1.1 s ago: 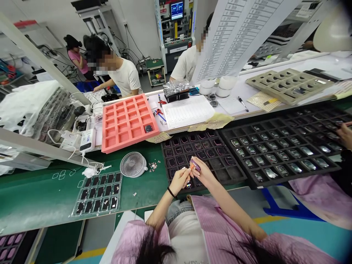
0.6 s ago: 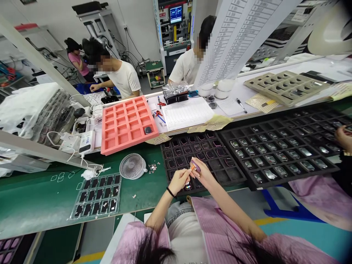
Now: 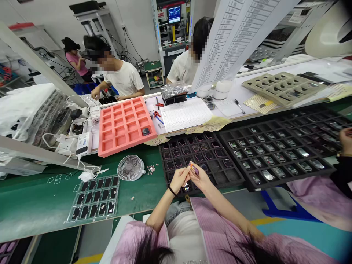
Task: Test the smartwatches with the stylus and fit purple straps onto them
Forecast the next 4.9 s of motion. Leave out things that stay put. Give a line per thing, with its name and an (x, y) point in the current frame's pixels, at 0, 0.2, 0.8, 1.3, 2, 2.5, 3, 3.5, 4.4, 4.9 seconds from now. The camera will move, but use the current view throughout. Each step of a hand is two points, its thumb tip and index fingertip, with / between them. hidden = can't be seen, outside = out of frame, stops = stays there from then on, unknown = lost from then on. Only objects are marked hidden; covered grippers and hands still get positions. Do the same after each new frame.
orange stylus: (190, 167) (191, 166) (192, 164) (193, 164) (155, 167) (154, 166) (198, 165) (198, 168) (175, 163) (174, 161)
purple smartwatch body: (195, 169) (195, 167) (197, 163) (197, 165) (215, 162) stops
purple smartwatch body: hidden hidden hidden hidden hidden (226, 160) (203, 161) (202, 164) (217, 160) (203, 160)
left hand: (190, 166)/(191, 176) (190, 164)/(191, 173) (193, 165)/(193, 173) (193, 164)/(193, 173) (158, 166)/(159, 171) (159, 165)/(160, 166) (200, 164)/(199, 173) (199, 167)/(199, 175) (183, 163)/(180, 171) (176, 161)/(179, 166)
right hand: (189, 161)/(194, 169) (192, 159)/(194, 165) (193, 155)/(196, 161) (193, 156)/(196, 163) (214, 158)/(216, 160) (219, 156)/(225, 161) (200, 155)/(200, 157) (198, 157)/(199, 161) (213, 154)/(214, 156) (206, 155)/(205, 156)

